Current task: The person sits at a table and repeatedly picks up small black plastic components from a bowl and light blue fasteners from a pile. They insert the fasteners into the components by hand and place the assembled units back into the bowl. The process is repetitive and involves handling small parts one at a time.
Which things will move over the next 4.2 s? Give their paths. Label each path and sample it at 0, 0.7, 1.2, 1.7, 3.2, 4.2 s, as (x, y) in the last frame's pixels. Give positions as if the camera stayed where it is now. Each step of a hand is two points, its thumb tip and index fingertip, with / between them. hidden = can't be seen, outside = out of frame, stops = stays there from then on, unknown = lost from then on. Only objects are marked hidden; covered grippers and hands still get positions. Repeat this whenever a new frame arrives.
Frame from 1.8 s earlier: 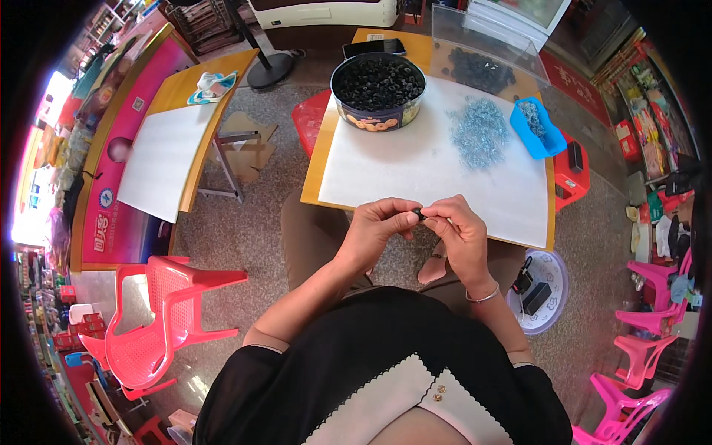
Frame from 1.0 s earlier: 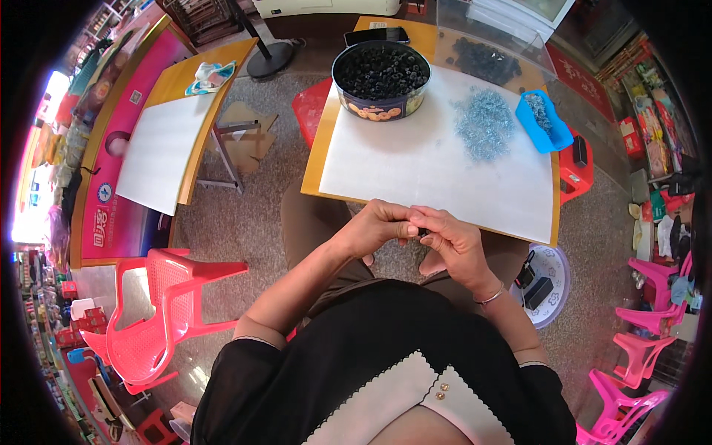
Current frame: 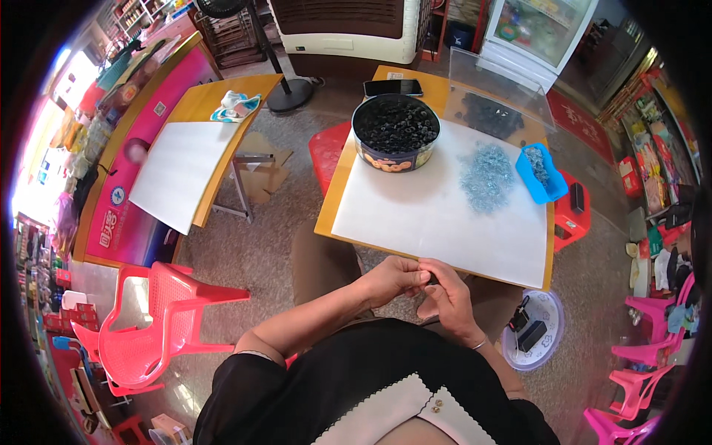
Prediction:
small black plastic component: (432, 278) (438, 264) (513, 99) hidden hidden hidden
left hand: (430, 272)/(429, 284) (428, 256)/(436, 264) (416, 244)/(426, 247) (412, 240)/(418, 243) (395, 122)/(395, 119) (419, 216)/(430, 212)
right hand: (430, 285)/(427, 265) (435, 276)/(437, 257) (510, 103)/(512, 95) (477, 180)/(475, 177) (465, 228)/(467, 224) (451, 235)/(453, 231)

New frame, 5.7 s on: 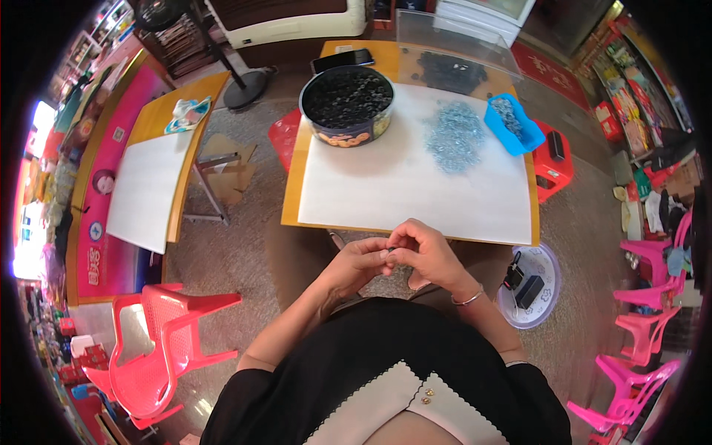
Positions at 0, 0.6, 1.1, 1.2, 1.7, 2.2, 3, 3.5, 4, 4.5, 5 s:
small black plastic component: (390, 250) (375, 221) (366, 209) (360, 201) (376, 198) (382, 208) (393, 217) (394, 228) (397, 238) (404, 245) (407, 226)
small black plastic ring: hidden hidden hidden (359, 98) (384, 198) (409, 206) (402, 217) (399, 230) (400, 238) hidden hidden
left hand: (391, 250)/(399, 246) (368, 220)/(379, 216) (358, 207)/(369, 204) (352, 200)/(364, 196) (367, 198)/(378, 192) (372, 209)/(385, 202) (384, 216)/(393, 211) (389, 227)/(396, 221) (391, 235)/(399, 232) (397, 246)/(398, 252) (399, 222)/(411, 223)
right hand: (390, 254)/(395, 246) (369, 102)/(366, 102) (362, 105)/(362, 99) (361, 103)/(361, 98) (387, 202)/(386, 192) (410, 213)/(407, 204) (410, 222)/(406, 212) (404, 233)/(401, 226) (401, 244)/(389, 218) (402, 252)/(391, 240) (409, 240)/(405, 218)

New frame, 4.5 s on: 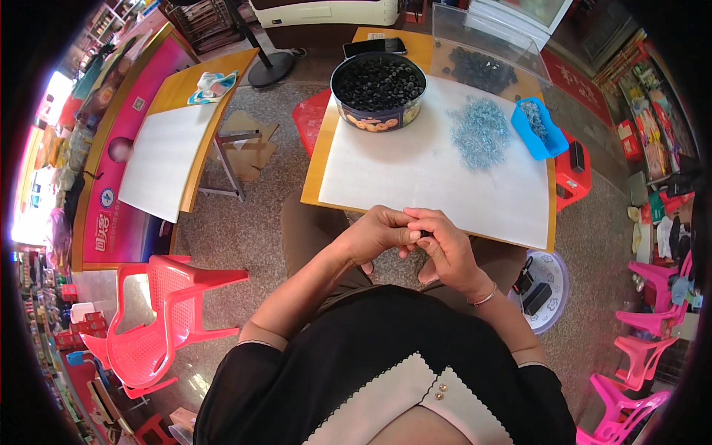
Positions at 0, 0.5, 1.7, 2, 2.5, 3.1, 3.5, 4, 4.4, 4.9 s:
small black plastic component: (425, 234) (431, 215) hidden hidden hidden hidden hidden hidden hidden hidden
small black plastic component: hidden hidden hidden hidden hidden hidden (376, 79) (419, 154) (435, 197) (434, 221)
left hand: (418, 234)/(418, 240) (423, 210)/(434, 213) (367, 109)/(366, 110) (359, 95)/(353, 87) (377, 72)/(370, 66) (385, 83)/(385, 82) (372, 72)/(377, 72) (410, 152)/(418, 141) (428, 192)/(435, 186) (428, 217)/(437, 217)
right hand: (424, 240)/(414, 227) (432, 229)/(430, 206) (449, 176)/(442, 177) (464, 207)/(459, 207) (465, 207)/(461, 207) (463, 207)/(459, 206) (463, 208)/(459, 206) (455, 197)/(456, 185) (445, 210)/(447, 188) (438, 232)/(435, 214)

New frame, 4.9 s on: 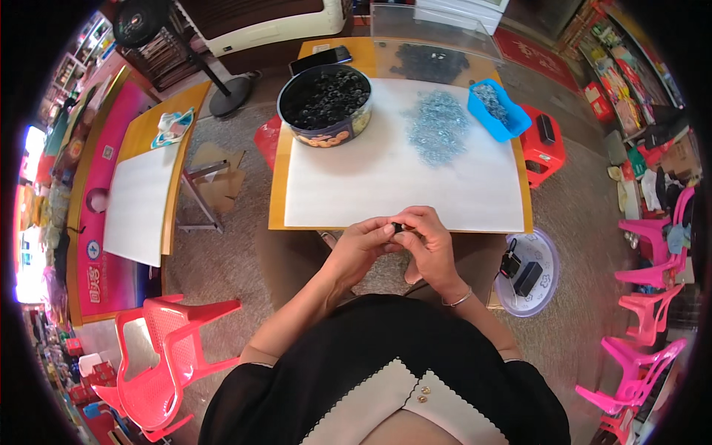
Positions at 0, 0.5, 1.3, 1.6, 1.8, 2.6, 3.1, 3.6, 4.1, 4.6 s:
small black plastic component: (397, 227) (388, 221) (395, 220) (394, 225) (393, 235) (354, 203) (359, 204) (325, 152) (348, 159) (370, 187)
small black plastic ring: hidden hidden hidden hidden hidden hidden hidden (337, 128) (362, 156) (374, 188)
left hand: (390, 223)/(401, 222) (383, 220)/(390, 220) (388, 220)/(395, 216) (389, 225)/(398, 223) (385, 231)/(395, 230) (345, 204)/(356, 201) (350, 204)/(361, 203) (318, 154)/(327, 152) (340, 160)/(349, 158) (367, 189)/(373, 181)
right hand: (403, 237)/(396, 220) (458, 177)/(461, 172) (404, 224)/(404, 218) (400, 230)/(402, 218) (396, 237)/(394, 223) (347, 105)/(347, 104) (336, 118)/(338, 114) (344, 128)/(342, 127) (370, 157)/(363, 154) (384, 190)/(381, 183)

